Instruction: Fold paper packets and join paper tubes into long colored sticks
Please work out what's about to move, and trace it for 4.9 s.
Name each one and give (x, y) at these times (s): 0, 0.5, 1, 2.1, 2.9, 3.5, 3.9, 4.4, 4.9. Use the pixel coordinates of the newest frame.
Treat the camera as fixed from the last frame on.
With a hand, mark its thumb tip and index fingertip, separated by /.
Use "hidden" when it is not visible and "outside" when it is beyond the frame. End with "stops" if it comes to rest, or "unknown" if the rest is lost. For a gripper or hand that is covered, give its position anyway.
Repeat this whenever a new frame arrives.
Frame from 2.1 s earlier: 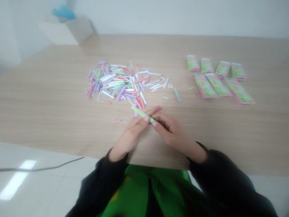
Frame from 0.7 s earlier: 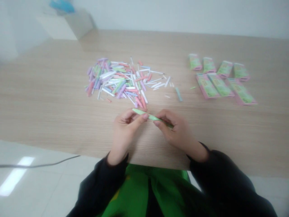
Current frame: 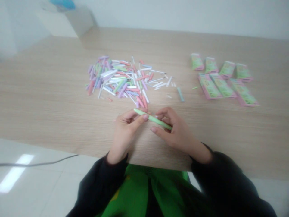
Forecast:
green pen: (153, 119) (154, 119) (154, 119) (155, 121) (154, 122) (140, 110) (145, 113) (140, 109) (135, 108)
left hand: (149, 115)/(148, 112) (150, 116)/(149, 111) (150, 115)/(149, 111) (152, 117)/(153, 113) (151, 117)/(152, 114) (134, 112)/(130, 109) (143, 115)/(140, 112) (135, 111)/(132, 108) (130, 109)/(127, 106)
right hand: (154, 125)/(157, 120) (154, 126)/(157, 121) (155, 125)/(152, 122) (156, 124)/(157, 132) (153, 126)/(155, 132) (159, 112)/(154, 104) (161, 112)/(156, 101) (162, 114)/(159, 98) (155, 120)/(152, 103)

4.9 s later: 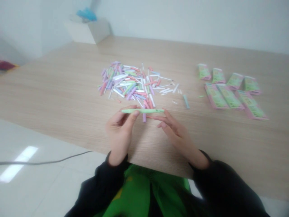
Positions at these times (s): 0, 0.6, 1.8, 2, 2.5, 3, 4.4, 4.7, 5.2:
green pen: (143, 111) (140, 116) (65, 84) (67, 85) (70, 82) (78, 84) stops
white pen barrel: hidden hidden hidden hidden hidden hidden (116, 65) (119, 53) (123, 58)
left hand: (138, 111)/(136, 108) (130, 109)/(131, 109) (81, 88)/(76, 84) (75, 88)/(70, 87) (78, 87)/(71, 83) (85, 88)/(81, 84) (123, 66)/(122, 68) (118, 38)/(121, 47) (126, 41)/(124, 51)
right hand: (160, 124)/(158, 108) (156, 126)/(156, 132) (200, 97)/(201, 95) (204, 99)/(201, 94) (189, 86)/(192, 83) (193, 87)/(190, 88) (198, 87)/(193, 86) (196, 87)/(193, 87) (195, 85)/(193, 86)

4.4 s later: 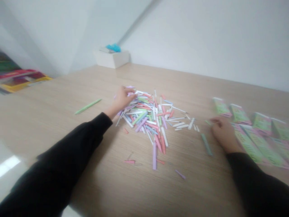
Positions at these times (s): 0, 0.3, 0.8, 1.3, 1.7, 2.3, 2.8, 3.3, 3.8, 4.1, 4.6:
white pen barrel: (131, 92) (137, 87) (143, 99) (178, 152) (186, 166) (181, 158) (188, 157) (186, 153) (206, 158) (202, 163) (204, 162)
left hand: (137, 94)/(136, 94) (140, 75)/(141, 82) (150, 83)/(147, 92) (178, 157)/(184, 156) (187, 170)/(194, 168) (184, 161)/(185, 152) (183, 164)/(190, 151) (181, 156)/(182, 148) (169, 131)/(154, 149) (158, 132)/(147, 146) (134, 149)/(128, 153)
right hand: (216, 124)/(210, 121) (214, 124)/(210, 122) (212, 121)/(210, 121) (223, 127)/(214, 128) (223, 163)/(216, 161) (193, 165)/(187, 156) (204, 159)/(204, 155) (199, 158)/(194, 147) (213, 164)/(217, 164) (207, 169)/(206, 168) (214, 154)/(209, 151)

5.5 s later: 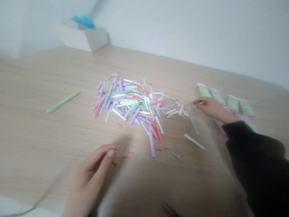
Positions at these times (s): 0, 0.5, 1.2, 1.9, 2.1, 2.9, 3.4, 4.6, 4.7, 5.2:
small white pen plunger: hidden hidden hidden (185, 113) (186, 110) (190, 188) (193, 191) (205, 195) (215, 191) (234, 165)
left hand: (114, 153)/(117, 151) (118, 150)/(120, 150) (123, 147)/(121, 142) (126, 146)/(123, 142) (130, 147)/(129, 147) (175, 180)/(175, 174) (182, 183)/(184, 181) (205, 198)/(210, 197) (207, 197)/(203, 182) (197, 145)/(196, 140)
right hand: (197, 104)/(193, 104) (197, 107)/(193, 106) (190, 110)/(186, 109) (187, 114)/(188, 118) (189, 113)/(189, 116) (209, 192)/(200, 210) (213, 200)/(207, 208) (213, 191)/(211, 201) (222, 187)/(218, 191) (239, 166)/(234, 165)

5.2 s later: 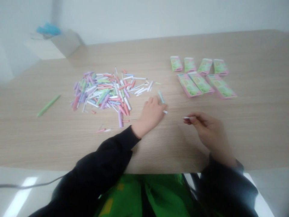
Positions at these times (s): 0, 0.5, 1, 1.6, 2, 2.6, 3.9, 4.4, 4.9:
white pen barrel: (161, 109) (160, 114) (159, 120) (146, 126) (136, 120) (115, 113) (82, 123) (85, 122) (100, 118)
small white pen plunger: (186, 118) (188, 118) (182, 111) (147, 123) hidden hidden hidden hidden hidden
white pen refill with dark tip: hidden hidden hidden hidden hidden hidden (139, 87) (139, 90) (121, 109)
left hand: (162, 112)/(164, 109) (166, 107)/(159, 105) (158, 124)/(161, 122) (145, 130)/(151, 127) (136, 126)/(143, 120) (115, 116)/(125, 116) (83, 124)/(90, 123) (86, 124)/(91, 127) (105, 120)/(109, 117)
right hand: (189, 117)/(187, 118) (191, 116)/(188, 116) (187, 110)/(182, 111) (151, 121)/(145, 125) (142, 118)/(127, 109) (141, 115)/(129, 109) (144, 86)/(142, 87) (143, 85)/(143, 88) (125, 101)/(123, 105)

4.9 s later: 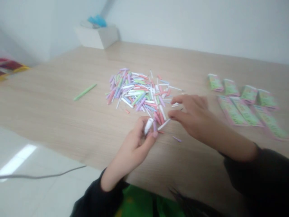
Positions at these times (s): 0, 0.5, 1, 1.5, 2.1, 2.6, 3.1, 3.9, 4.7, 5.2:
white pen barrel: (148, 127) (157, 135) (167, 143) (169, 146) (137, 142) (113, 138) (117, 133) (142, 144) (146, 156) (145, 149)
white pen refill with dark tip: (168, 121) (176, 127) (213, 138) (208, 147) (166, 140) (116, 133) (119, 128) (148, 140) (154, 151) (152, 145)
left hand: (156, 131)/(156, 127) (166, 136)/(163, 145) (174, 146)/(176, 144) (172, 149)/(180, 145) (163, 147)/(166, 149) (114, 139)/(114, 151) (118, 134)/(117, 147) (145, 145)/(140, 157) (151, 156)/(150, 165) (149, 149)/(146, 160)
right hand: (176, 114)/(170, 118) (187, 131)/(180, 131) (226, 125)/(211, 141) (215, 136)/(206, 155) (158, 143)/(162, 154) (140, 124)/(135, 127) (184, 119)/(179, 119) (177, 128)/(176, 131) (174, 147)/(173, 153) (181, 131)/(178, 121)

